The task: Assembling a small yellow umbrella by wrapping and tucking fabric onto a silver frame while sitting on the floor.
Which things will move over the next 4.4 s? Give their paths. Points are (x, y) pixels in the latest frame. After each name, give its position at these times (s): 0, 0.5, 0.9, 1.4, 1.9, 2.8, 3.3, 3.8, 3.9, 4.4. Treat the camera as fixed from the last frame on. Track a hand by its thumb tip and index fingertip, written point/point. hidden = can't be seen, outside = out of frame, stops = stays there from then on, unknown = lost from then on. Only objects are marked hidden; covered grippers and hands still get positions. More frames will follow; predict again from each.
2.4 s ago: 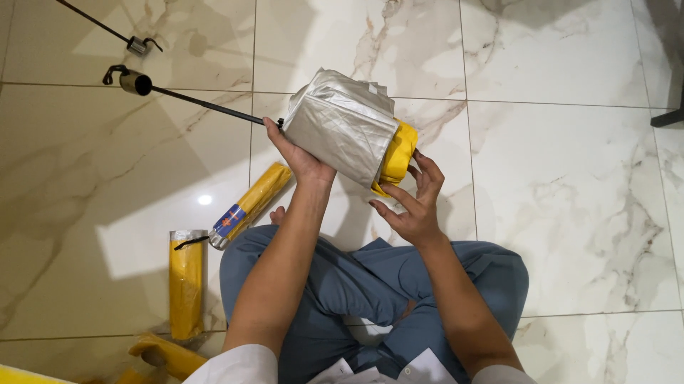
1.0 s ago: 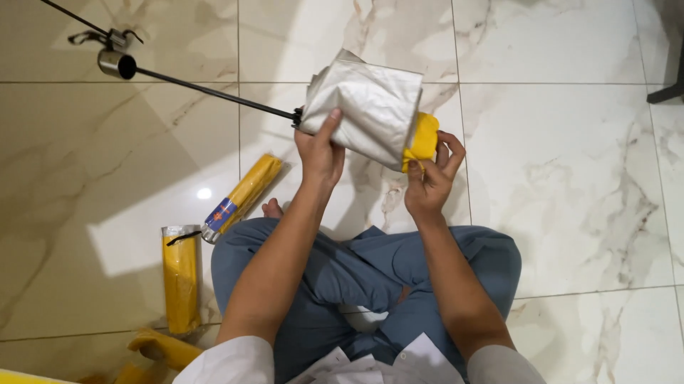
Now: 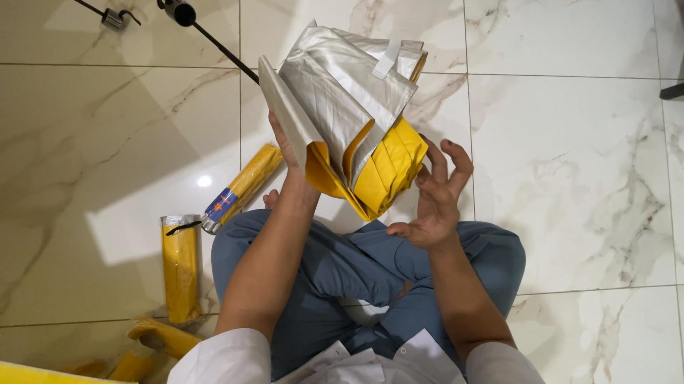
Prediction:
yellow and silver folding umbrella: (337, 117) (345, 111) (374, 145) (373, 180) (369, 193) (367, 173) (369, 181) (369, 188) (369, 190) (370, 170)
left hand: (272, 107)/(305, 83) (294, 101)/(307, 80) (372, 156)/(354, 135) (380, 180)/(373, 153) (374, 192)/(383, 165) (368, 168)/(359, 144) (375, 175)/(368, 147) (376, 184)/(370, 159) (377, 185)/(370, 159) (374, 166)/(365, 139)
right hand: (382, 231)/(414, 182) (443, 185)/(428, 144) (452, 156)/(442, 143) (415, 176)/(413, 167) (412, 196)/(406, 196) (422, 178)/(422, 173) (402, 186)/(395, 173) (401, 190)/(406, 190) (403, 186)/(407, 189) (405, 181)/(404, 164)

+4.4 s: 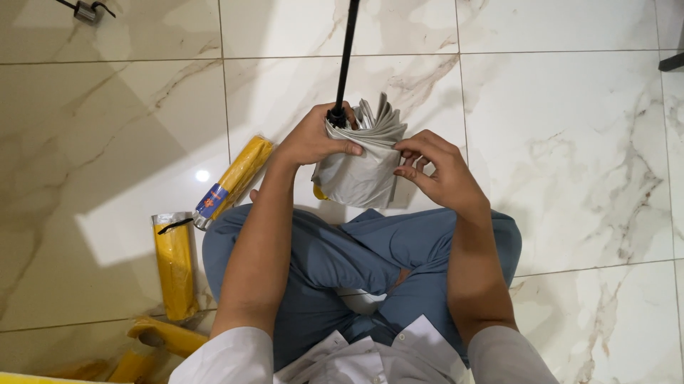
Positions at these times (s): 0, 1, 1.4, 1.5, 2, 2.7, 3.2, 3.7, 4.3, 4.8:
yellow and silver folding umbrella: (360, 157) (366, 178) (362, 137) (345, 114) (323, 91) (355, 127) (352, 136) (363, 137) (369, 134) (359, 120)
left hand: (365, 153)/(355, 125) (379, 176)/(373, 147) (361, 114)/(339, 102) (327, 78)/(312, 84) (277, 71)/(290, 67) (296, 99)/(336, 89) (273, 109)/(321, 91) (287, 112)/(332, 96) (298, 114)/(337, 102) (294, 112)/(317, 104)
right hand: (397, 167)/(395, 149) (408, 176)/(408, 176) (436, 139)/(439, 135) (433, 137)/(436, 133) (362, 173)/(389, 118) (346, 196)/(390, 168) (351, 222)/(424, 177) (356, 208)/(422, 176) (377, 189)/(436, 160) (398, 163)/(441, 142)

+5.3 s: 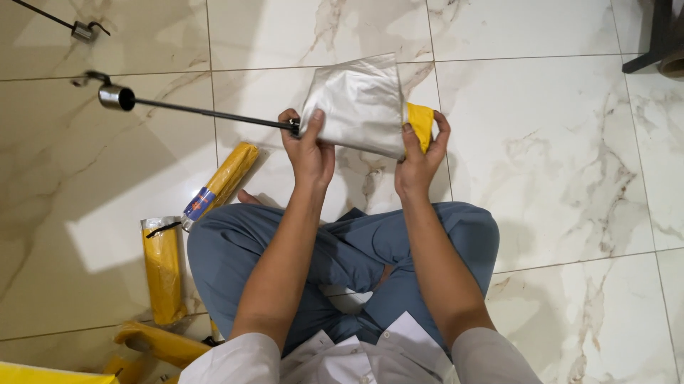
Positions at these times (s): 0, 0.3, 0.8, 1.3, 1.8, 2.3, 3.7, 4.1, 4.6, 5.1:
yellow and silver folding umbrella: (351, 112) (348, 116) (355, 119) (363, 134) (356, 159) (339, 157) (344, 152) (321, 163) (312, 172) (326, 164)
left hand: (316, 114)/(296, 119) (314, 115)/(298, 131) (316, 118)/(307, 139) (337, 136)/(316, 158) (315, 150)/(313, 164) (300, 147)/(296, 161) (311, 145)/(304, 148) (272, 153)/(276, 163) (264, 159)/(265, 172) (294, 157)/(286, 156)
right hand: (407, 126)/(435, 115) (405, 126)/(422, 122) (413, 121)/(423, 123) (420, 133)/(405, 134) (429, 160)/(414, 152) (380, 166)/(394, 155) (384, 161)/(395, 158) (360, 169)/(372, 168) (346, 178)/(357, 177) (360, 171)/(371, 170)

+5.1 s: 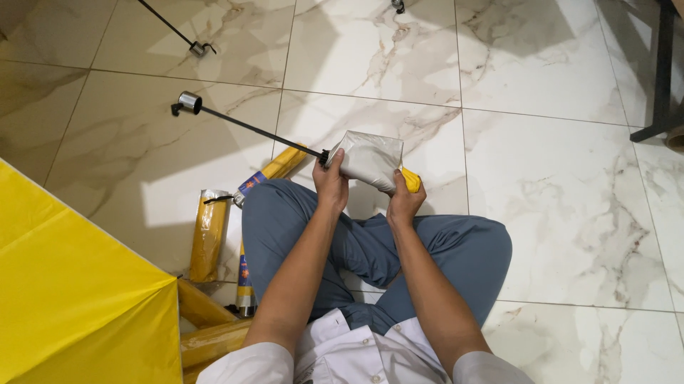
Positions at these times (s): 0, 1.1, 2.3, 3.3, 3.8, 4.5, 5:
yellow and silver folding umbrella: (366, 161) (353, 166) (336, 164) (318, 165) (331, 158) stops
left hand: (342, 149)/(333, 150) (336, 148)/(329, 152) (291, 153)/(320, 142) (248, 179)/(275, 167) (252, 180)/(278, 168) (282, 149)/(308, 136) (292, 139)/(306, 137)
right hand: (393, 172)/(401, 173) (381, 173)/(389, 176) (344, 221)/(370, 188) (351, 237)/(359, 193) (383, 188)/(374, 179) (401, 176)/(394, 190) (393, 175)/(384, 180)

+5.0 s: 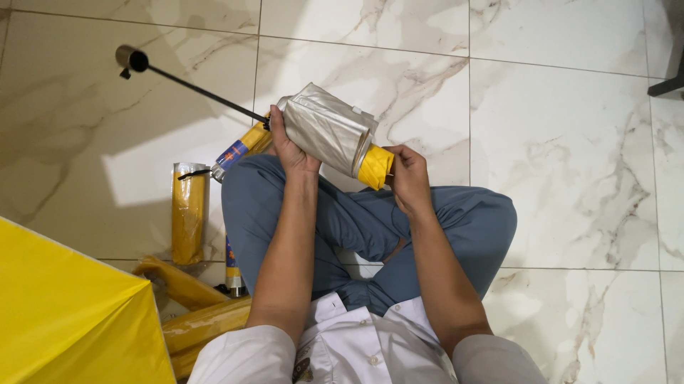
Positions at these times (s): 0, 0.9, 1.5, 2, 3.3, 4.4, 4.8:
yellow and silver folding umbrella: (325, 132) (343, 133) (354, 129) (348, 133) (343, 131) (367, 124) (382, 126)
left hand: (273, 106)/(290, 102) (315, 110)/(308, 121) (336, 117)/(320, 116) (335, 117)/(317, 122) (319, 114)/(303, 123) (345, 121)/(326, 113) (339, 125)/(330, 127)
right hand: (393, 148)/(383, 153) (380, 142)/(383, 146) (395, 142)/(406, 148) (384, 139)/(389, 142) (377, 145)/(384, 142) (407, 139)/(423, 150) (416, 139)/(436, 155)

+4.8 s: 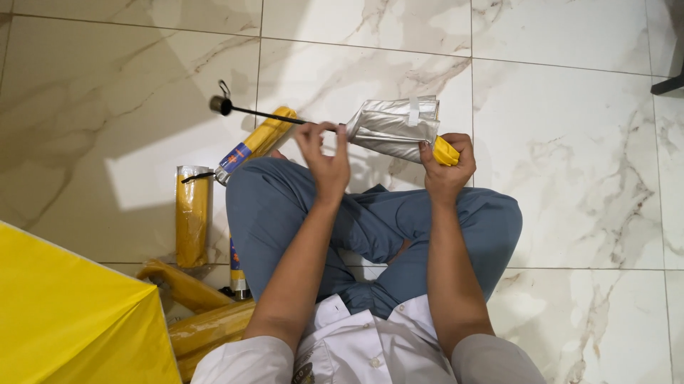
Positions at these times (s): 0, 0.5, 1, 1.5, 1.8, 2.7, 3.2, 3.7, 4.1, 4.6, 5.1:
yellow and silver folding umbrella: (387, 128) (385, 135) (385, 143) (390, 143) (391, 143) (407, 131) (386, 128) (366, 131) (374, 130) (362, 131) (362, 133)
left hand: (344, 127)/(335, 129) (370, 145)/(365, 145) (366, 131)/(361, 144) (372, 142)/(363, 148) (369, 135)/(363, 149) (381, 144)/(374, 165) (364, 129)/(353, 113) (341, 122)/(331, 119) (365, 133)/(347, 116) (349, 125)/(335, 122) (350, 124)/(334, 121)
right hand: (421, 140)/(441, 157) (412, 145)/(436, 156) (412, 149)/(436, 161) (422, 145)/(443, 159) (423, 145)/(444, 159) (447, 139)/(459, 142) (428, 140)/(442, 150) (407, 145)/(421, 152) (415, 143)/(427, 149) (401, 144)/(413, 150) (401, 142)/(410, 152)

